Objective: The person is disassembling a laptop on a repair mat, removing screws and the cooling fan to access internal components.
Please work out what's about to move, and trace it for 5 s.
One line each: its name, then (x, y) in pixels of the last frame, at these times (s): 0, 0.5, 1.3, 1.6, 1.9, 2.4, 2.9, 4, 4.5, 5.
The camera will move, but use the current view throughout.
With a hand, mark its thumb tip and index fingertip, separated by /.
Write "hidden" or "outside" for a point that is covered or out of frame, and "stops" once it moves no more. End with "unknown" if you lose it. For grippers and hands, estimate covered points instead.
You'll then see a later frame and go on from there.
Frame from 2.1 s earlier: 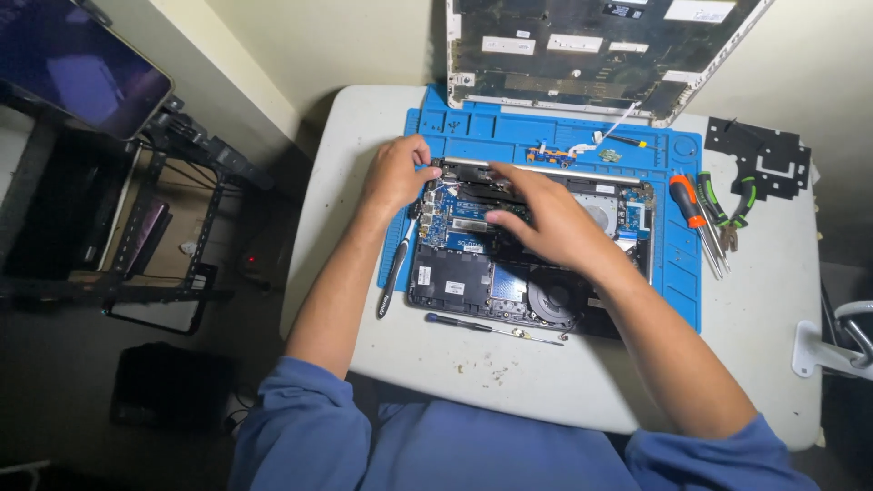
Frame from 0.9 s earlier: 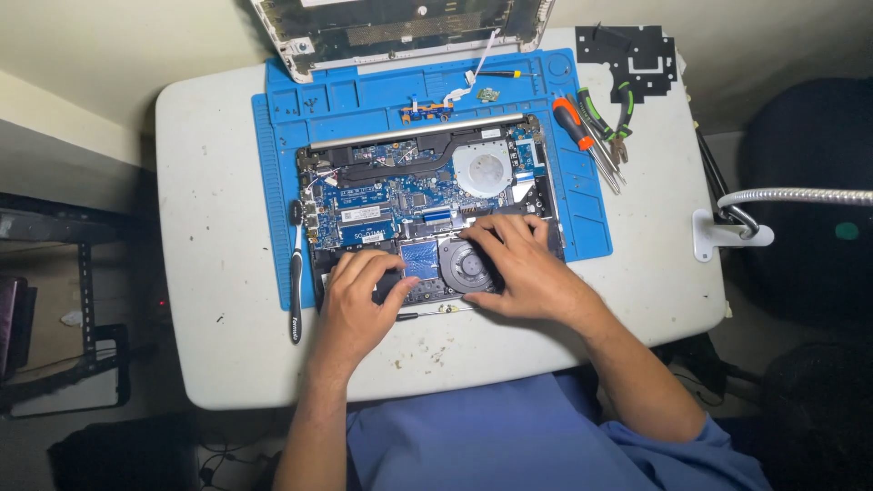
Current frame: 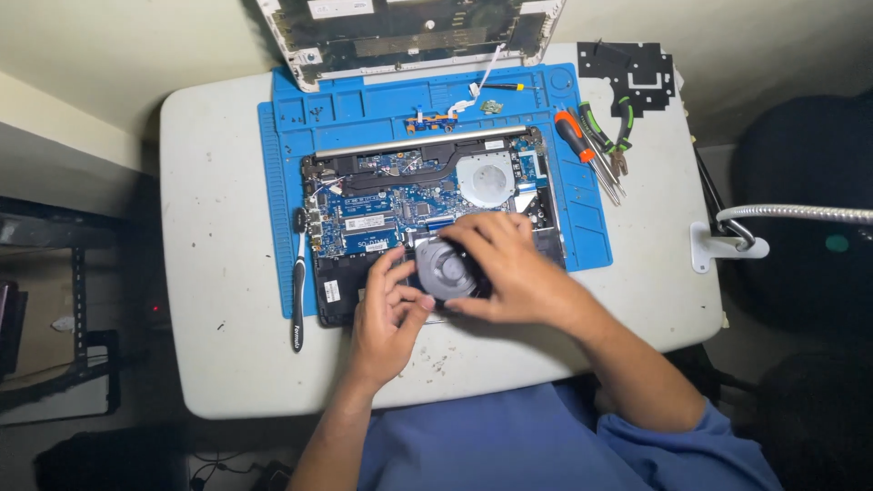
black laptop cooling fan: (447, 269) (431, 272) (433, 274) (431, 276) (432, 277) stops
left hand: (428, 300)/(400, 253) (401, 277)/(393, 247) (404, 279)/(395, 249) (402, 282)/(394, 251) (402, 282)/(393, 251) (405, 284)/(397, 253) stops
right hand: (450, 311)/(444, 236) (532, 197)/(533, 185) (535, 182)/(530, 165) (529, 188)/(532, 171) (536, 170)/(533, 164) (532, 195)/(531, 195) (534, 193)/(531, 190) (535, 193)/(531, 194) (535, 192)/(528, 191) (524, 193)/(524, 185)

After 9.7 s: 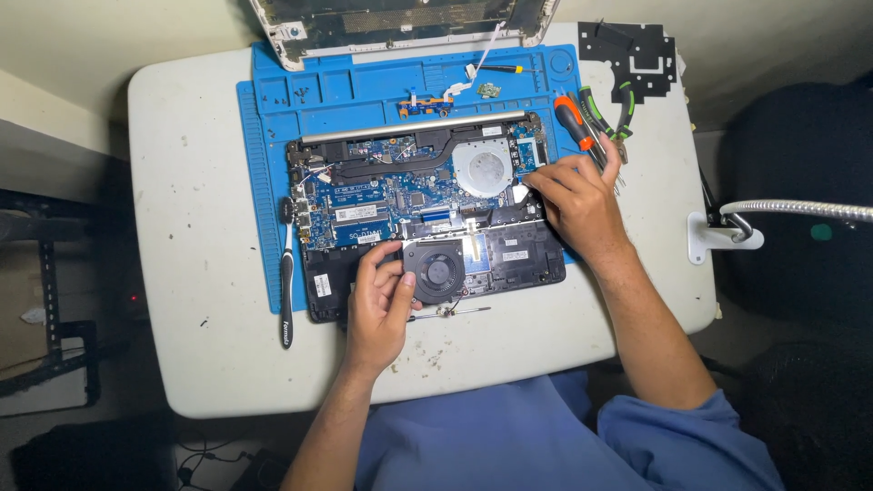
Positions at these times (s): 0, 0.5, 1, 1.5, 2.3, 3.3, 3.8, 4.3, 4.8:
black laptop cooling fan: (435, 270) (436, 271) (495, 332) (512, 343) stops
left hand: (408, 279)/(396, 244) (410, 279)/(398, 244) (475, 331)/(474, 301) (496, 346)/(489, 313) (522, 174)/(522, 165) (512, 186)/(516, 180) (512, 182)/(517, 171) (514, 179)/(520, 174) (512, 184)/(517, 185)
right hand: (534, 179)/(527, 184) (534, 180)/(527, 183) (527, 182)/(552, 166) (531, 182)/(568, 183) (534, 184)/(567, 172) (530, 182)/(562, 175) (532, 184)/(547, 166) (533, 180)/(533, 176) (539, 181)/(538, 181)

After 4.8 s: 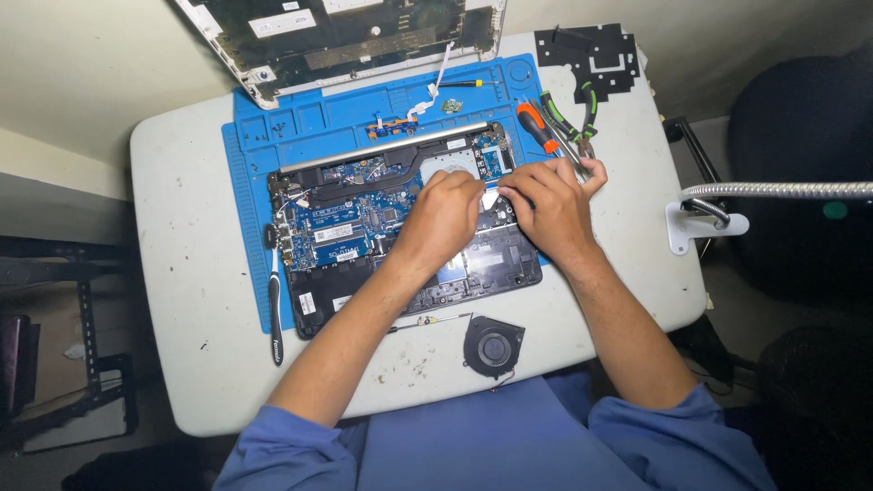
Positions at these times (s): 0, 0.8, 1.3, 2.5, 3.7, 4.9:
black laptop cooling fan: (492, 346) (496, 348) (505, 352) (457, 179) (455, 179) (449, 179)
left hand: (478, 190)/(485, 190) (462, 360)/(487, 335) (500, 386)/(510, 325) (460, 212)/(459, 154) (448, 212)/(442, 169) (391, 319)/(385, 307)
right hand: (507, 185)/(506, 185) (525, 191)/(499, 196) (548, 178)/(525, 161) (524, 176)/(519, 164) (518, 179)/(519, 166) (447, 204)/(450, 169)

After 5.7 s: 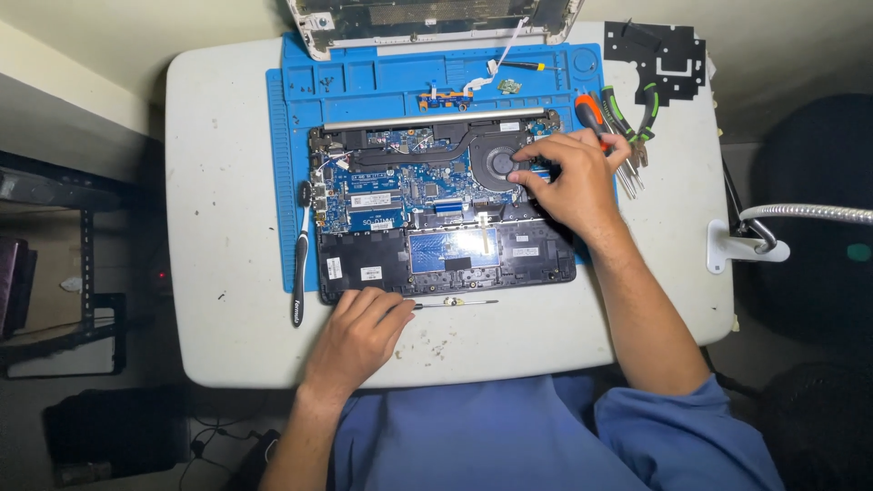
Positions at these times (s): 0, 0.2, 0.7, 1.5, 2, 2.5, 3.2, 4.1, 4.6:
precision screwdriver with blue cap: (423, 306) (425, 310) (409, 272) (419, 274) (425, 260) (414, 256) (427, 267) (425, 269) (420, 270)
left hand: (411, 314)/(412, 313) (413, 317)/(415, 317) (385, 276)/(394, 274) (389, 275)/(411, 273) (407, 266)/(421, 265) (389, 270)/(395, 260) (378, 271)/(402, 271) (383, 271)/(404, 272) (397, 282)/(406, 275)
right hand: (511, 177)/(518, 162) (510, 177)/(519, 159) (486, 255)/(484, 236) (468, 257)/(464, 261) (475, 260)/(468, 262) (559, 200)/(538, 214) (544, 211)/(532, 219) (538, 214)/(525, 221) (527, 216)/(517, 221)

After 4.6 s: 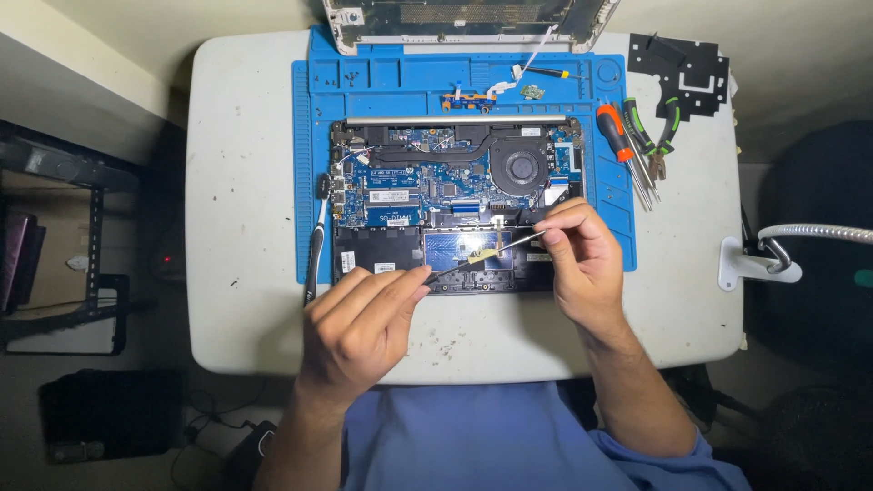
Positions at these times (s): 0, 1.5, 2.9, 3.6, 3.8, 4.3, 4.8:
precision screwdriver with blue cap: (442, 271) (436, 300) (573, 85) (572, 91) (574, 93) (591, 99) (590, 108)
left hand: (421, 283)/(431, 276) (417, 317)/(409, 339) (608, 70)/(588, 63) (606, 79)/(577, 76) (608, 81)/(589, 74) (583, 100)/(653, 58) (565, 96)/(568, 97)
right hand: (550, 224)/(539, 228) (510, 258)/(501, 256) (546, 144)/(547, 139) (546, 144)/(547, 140) (546, 144)/(548, 143) (581, 132)/(576, 103) (568, 116)/(577, 113)

